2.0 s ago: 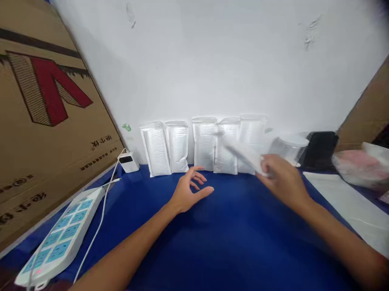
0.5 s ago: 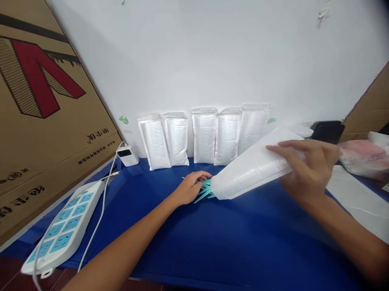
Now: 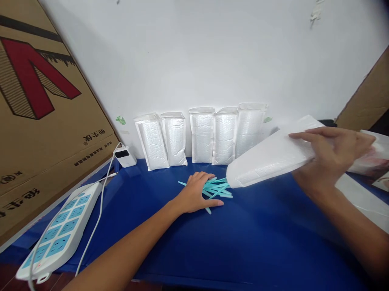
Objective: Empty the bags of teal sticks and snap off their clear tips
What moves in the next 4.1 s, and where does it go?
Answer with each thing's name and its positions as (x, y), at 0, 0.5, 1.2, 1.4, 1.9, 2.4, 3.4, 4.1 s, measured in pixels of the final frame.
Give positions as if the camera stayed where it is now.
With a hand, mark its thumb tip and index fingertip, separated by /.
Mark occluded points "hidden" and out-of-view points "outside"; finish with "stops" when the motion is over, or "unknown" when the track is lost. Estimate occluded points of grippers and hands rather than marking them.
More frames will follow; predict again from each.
white padded bag: (279, 145) (291, 136) (228, 143) (234, 137) (278, 129) (306, 210) stops
white padded bag: (250, 129) (250, 129) (250, 129) (250, 129) (250, 129) (250, 129) (215, 158) (217, 173)
left hand: (224, 207)/(219, 178) (218, 198)/(220, 185) (214, 179)/(211, 170) (213, 178)/(214, 178) (211, 181)/(214, 179) (210, 183)/(214, 181) (214, 183)/(203, 156) (202, 174)/(200, 160)

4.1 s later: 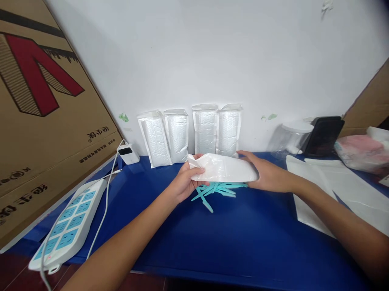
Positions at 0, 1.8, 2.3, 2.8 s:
white padded bag: (224, 168) hidden hidden (292, 139)
pile of teal sticks: (219, 189) (224, 189) (229, 193) (231, 196)
left hand: (206, 170)/(203, 157) (220, 189)/(217, 177) (224, 198)/(219, 179) (229, 205)/(221, 172)

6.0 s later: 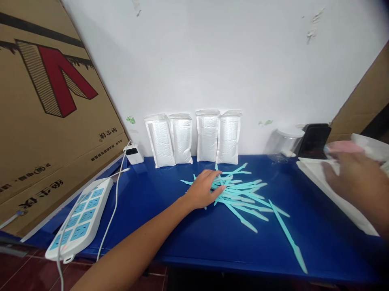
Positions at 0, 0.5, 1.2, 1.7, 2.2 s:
white padded bag: (229, 137) (229, 138) (216, 167) (242, 171) (245, 174)
left hand: (225, 187)/(224, 174) (221, 180)/(219, 168) (225, 178)/(218, 166) (202, 169)/(205, 156) (199, 161)/(204, 164)

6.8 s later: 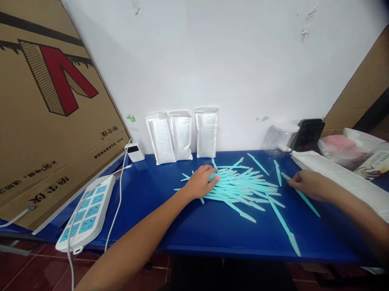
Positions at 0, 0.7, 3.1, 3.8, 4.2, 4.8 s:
teal stick with clear tip: (302, 196) (225, 183) hidden hidden hidden hidden
pair of teal sticks: (268, 168) (268, 168) hidden (236, 165) hidden hidden
left hand: (220, 177)/(221, 173) (222, 181)/(225, 173) (221, 177)/(223, 175) (223, 174)/(222, 177) (221, 179)/(219, 178) (214, 161)/(200, 144)

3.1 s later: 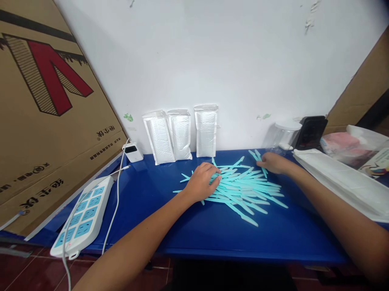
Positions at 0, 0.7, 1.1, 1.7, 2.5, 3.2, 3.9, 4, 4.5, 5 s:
white padded bag: (206, 131) (206, 131) (206, 131) (209, 127) (237, 171) (240, 174) (253, 171) (256, 170) (274, 166) (296, 160)
left hand: (221, 177)/(223, 175) (223, 174)/(222, 178) (221, 179)/(219, 178) (214, 161)/(200, 143) (191, 152)/(198, 154) (203, 160)/(210, 167) (208, 164)/(214, 169) (209, 164)/(214, 169) (211, 166)/(214, 170) (219, 174)/(217, 167)

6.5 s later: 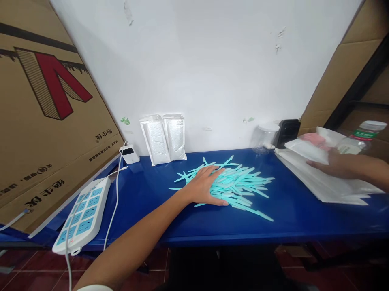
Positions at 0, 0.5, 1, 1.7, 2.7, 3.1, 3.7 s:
white padded bag: (156, 140) (156, 140) (156, 140) (156, 140) (156, 142) (154, 141) (214, 143)
pile of teal sticks: (232, 183) (233, 182) (232, 182) (227, 179) (217, 180) stops
left hand: (229, 207)/(226, 169) (236, 212)/(238, 181) (238, 209)/(239, 187) (226, 194)/(221, 162) (164, 150)/(155, 150) (157, 145)/(153, 147) (206, 144)/(211, 145)

